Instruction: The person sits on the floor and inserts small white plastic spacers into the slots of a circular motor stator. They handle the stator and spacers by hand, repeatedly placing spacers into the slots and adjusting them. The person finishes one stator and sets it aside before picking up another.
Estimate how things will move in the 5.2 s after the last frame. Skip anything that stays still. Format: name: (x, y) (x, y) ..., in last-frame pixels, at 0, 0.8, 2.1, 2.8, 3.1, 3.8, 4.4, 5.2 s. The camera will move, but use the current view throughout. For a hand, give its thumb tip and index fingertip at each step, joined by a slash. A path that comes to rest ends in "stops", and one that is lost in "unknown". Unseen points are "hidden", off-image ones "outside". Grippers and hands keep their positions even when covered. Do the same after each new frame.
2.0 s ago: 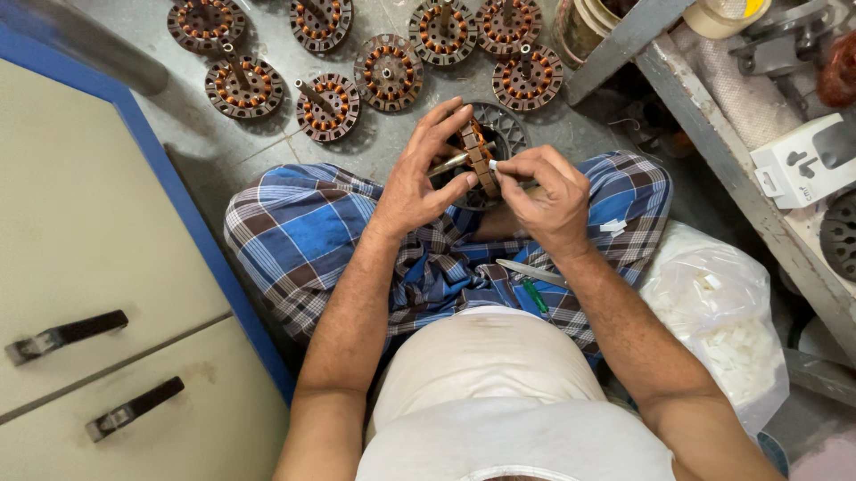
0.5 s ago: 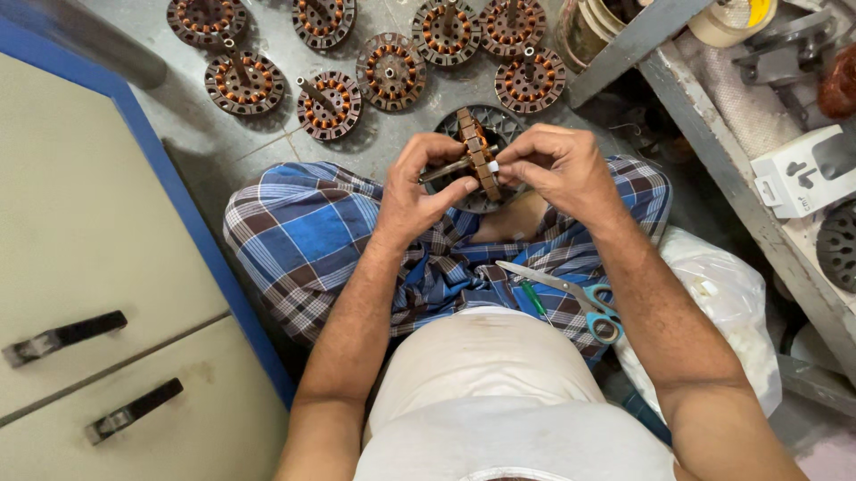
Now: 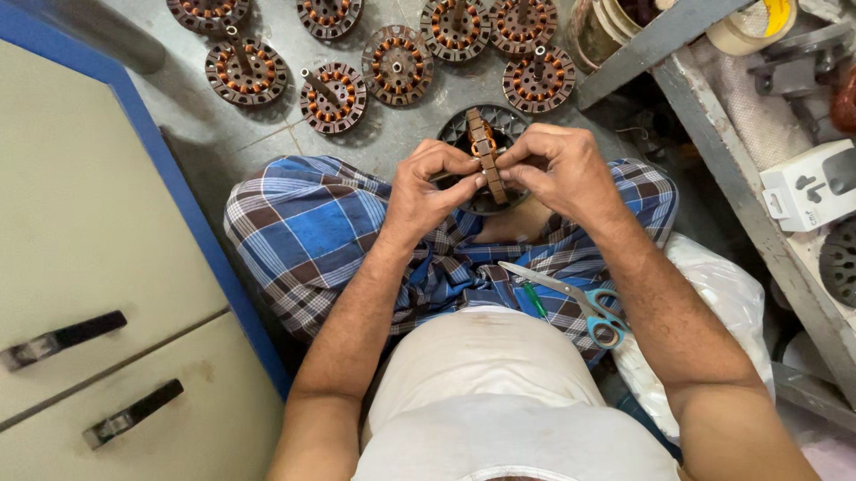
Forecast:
copper-wound motor stator with shaft: (486, 156) (484, 162) (500, 171) (520, 162) (506, 156) stops
small white plastic spacer: hidden hidden hidden hidden hidden (546, 245) (536, 257) (518, 171)
left hand: (481, 180)/(472, 172) (477, 181)/(467, 169) (488, 203)/(479, 113) (517, 222)/(509, 108) (496, 188)/(482, 113) (539, 252)/(538, 241) (524, 262)/(523, 255) (498, 187)/(497, 110)
right hand: (507, 172)/(504, 161) (510, 175)/(507, 160) (626, 230)/(630, 213) (630, 247)/(635, 232) (637, 244)/(640, 232) (551, 251)/(563, 209) (547, 257)/(550, 248) (523, 180)/(525, 168)

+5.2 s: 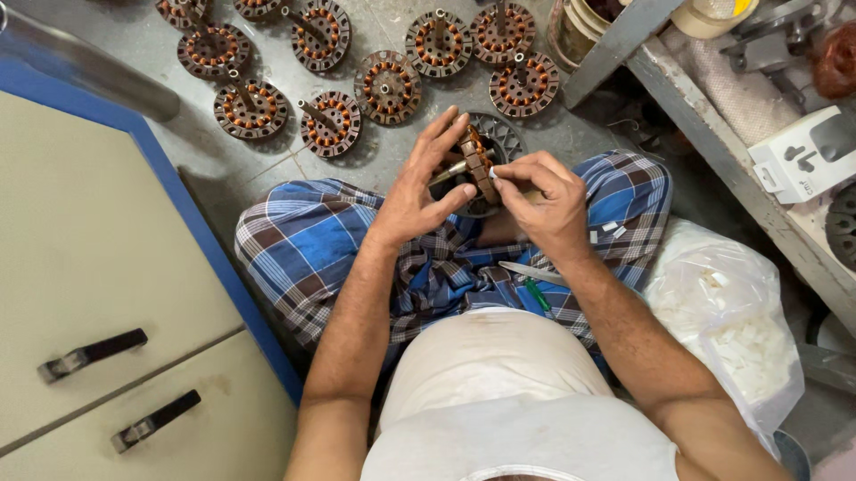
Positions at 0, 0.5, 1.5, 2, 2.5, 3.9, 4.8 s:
small white plastic spacer: (619, 232) (619, 232) hidden hidden hidden (619, 236) (525, 246)
left hand: (475, 189)/(464, 118) (479, 184)/(467, 124) (475, 178)/(468, 127) (475, 185)/(464, 167) (473, 183)/(466, 170) (497, 217)/(453, 104) (519, 245)/(515, 242)
right hand: (499, 181)/(499, 169) (496, 179)/(501, 173) (500, 175)/(494, 164) (507, 166)/(498, 162) (494, 172)/(491, 164) (610, 244)/(625, 227) (534, 254)/(534, 241)

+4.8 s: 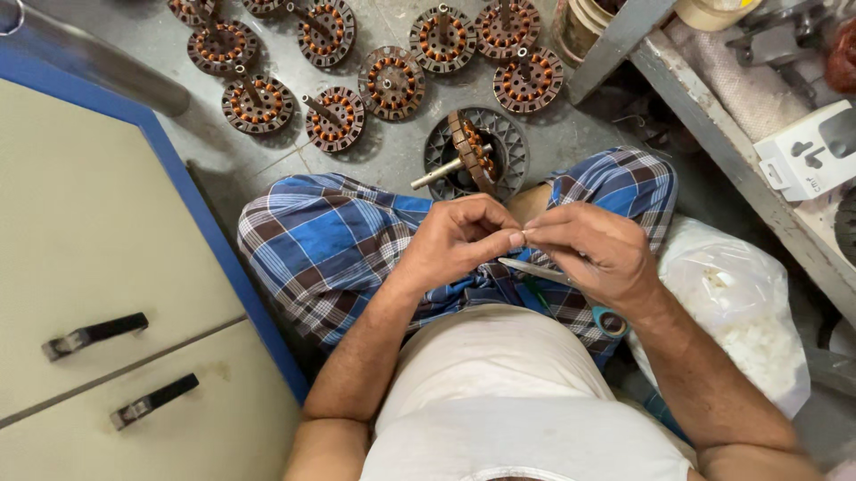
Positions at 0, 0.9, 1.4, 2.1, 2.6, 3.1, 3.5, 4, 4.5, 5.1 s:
small white plastic spacer: (524, 234) (507, 207) (494, 165) (491, 167) (492, 166) (492, 166) (492, 166) hidden hidden hidden
left hand: (519, 236)/(516, 234) (494, 218)/(490, 209) (476, 182)/(468, 116) (473, 175)/(471, 122) (471, 173)/(470, 125) (473, 172)/(470, 125) (466, 171)/(452, 131) (474, 181)/(465, 170) (465, 177)/(460, 166) (447, 154)/(442, 123)
right hand: (534, 244)/(534, 231) (521, 208)/(515, 198) (503, 172)/(503, 160) (501, 178)/(499, 166) (500, 175)/(498, 162) (501, 171)/(497, 159) (507, 162)/(498, 151) (495, 168)/(491, 159) (493, 172)/(487, 161) (593, 211)/(590, 193)

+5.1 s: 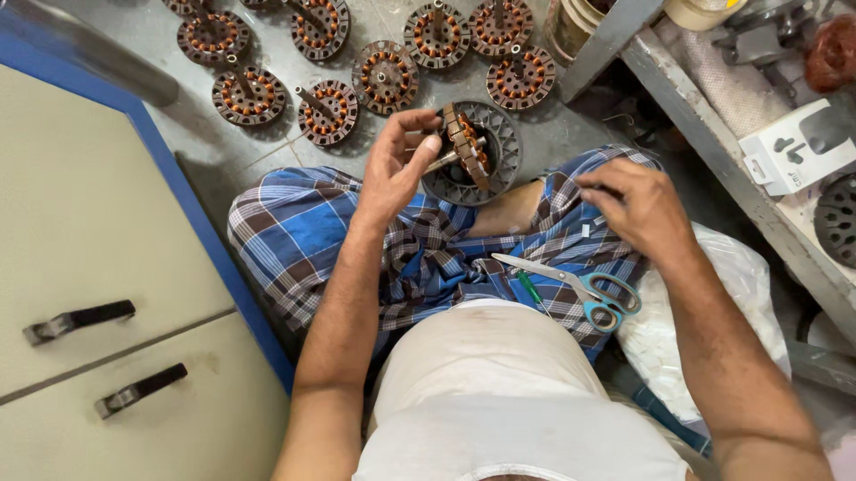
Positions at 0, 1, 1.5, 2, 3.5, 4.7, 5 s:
small white plastic spacer: (586, 230) hidden hidden (566, 200) (481, 146) stops
left hand: (439, 139)/(433, 109) (500, 192)/(455, 86) (498, 196)/(457, 91) (482, 176)/(455, 129) (454, 148)/(445, 87) (467, 167)/(463, 101) (468, 161)/(463, 103)
right hand: (581, 197)/(578, 180) (591, 227)/(587, 214) (596, 216)/(592, 209) (580, 197)/(571, 189) (491, 156)/(490, 144) (497, 167)/(491, 150) (492, 163)/(491, 150)

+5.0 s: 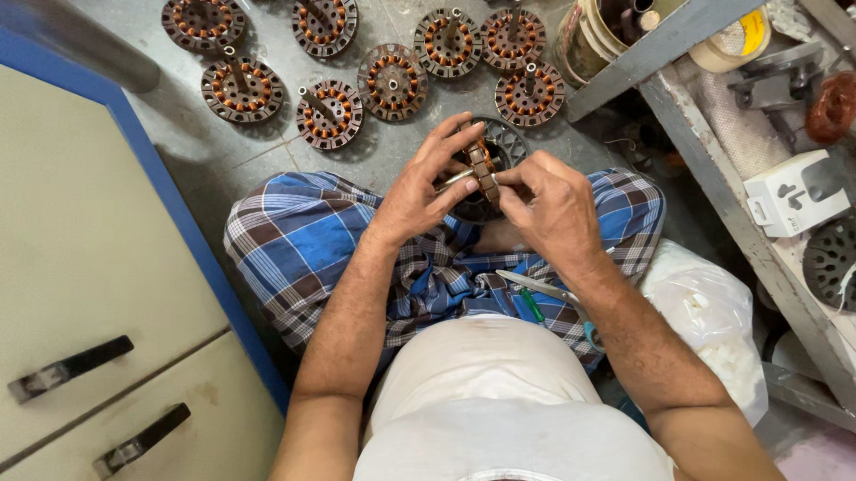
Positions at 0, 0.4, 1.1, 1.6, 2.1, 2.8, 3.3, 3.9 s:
left hand: (478, 186)/(480, 127) (478, 187)/(480, 128) (476, 194)/(466, 174) (474, 189)/(470, 174) (467, 174)/(464, 169) (474, 175)/(484, 156) (477, 183)/(496, 155) (478, 184)/(495, 157)
right hand: (503, 190)/(504, 177) (506, 186)/(501, 173) (503, 180)/(497, 172) (495, 180)/(492, 169) (492, 170)/(494, 159) (522, 180)/(520, 160) (527, 190)/(528, 164) (528, 192)/(527, 165)

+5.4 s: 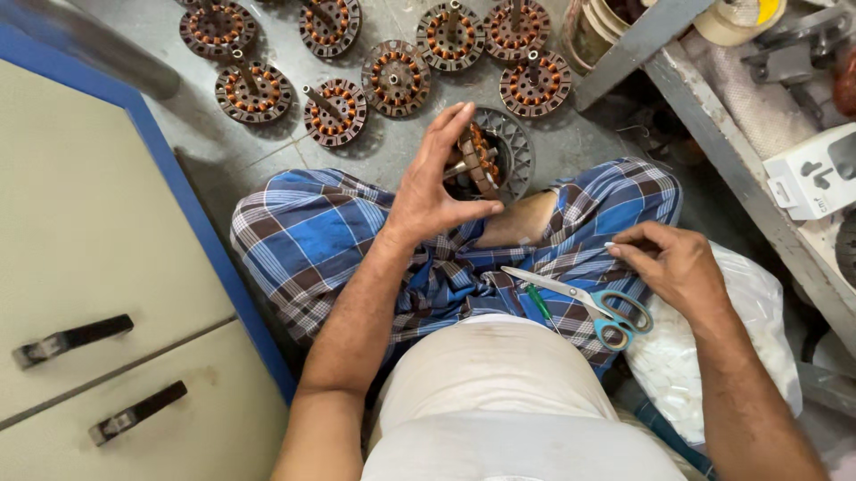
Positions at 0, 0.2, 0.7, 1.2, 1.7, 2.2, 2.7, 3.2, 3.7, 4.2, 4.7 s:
copper-wound motor stator with shaft: (479, 162) (475, 160) (466, 151) (466, 151) (466, 151) (480, 165) (480, 162) (478, 166) (477, 165) stops
small white plastic spacer: (610, 246) (584, 232) (519, 224) (515, 226) (510, 216) (496, 170) stops
left hand: (498, 216)/(466, 108) (500, 219)/(465, 109) (516, 238)/(508, 221) (509, 234)/(505, 220) (501, 228)/(500, 213) (471, 185)/(463, 114) (476, 184)/(468, 119) (470, 176)/(471, 123) (474, 176)/(471, 124) (470, 173)/(464, 122) (474, 183)/(465, 168)
right hand: (612, 252)/(618, 240) (593, 240)/(594, 230) (526, 230)/(531, 201) (525, 230)/(521, 201) (518, 223)/(516, 211) (502, 178)/(502, 164) (499, 178)/(502, 168) (502, 182)/(500, 170) (499, 181)/(501, 168) (506, 171)/(500, 155) (505, 169)/(497, 161)

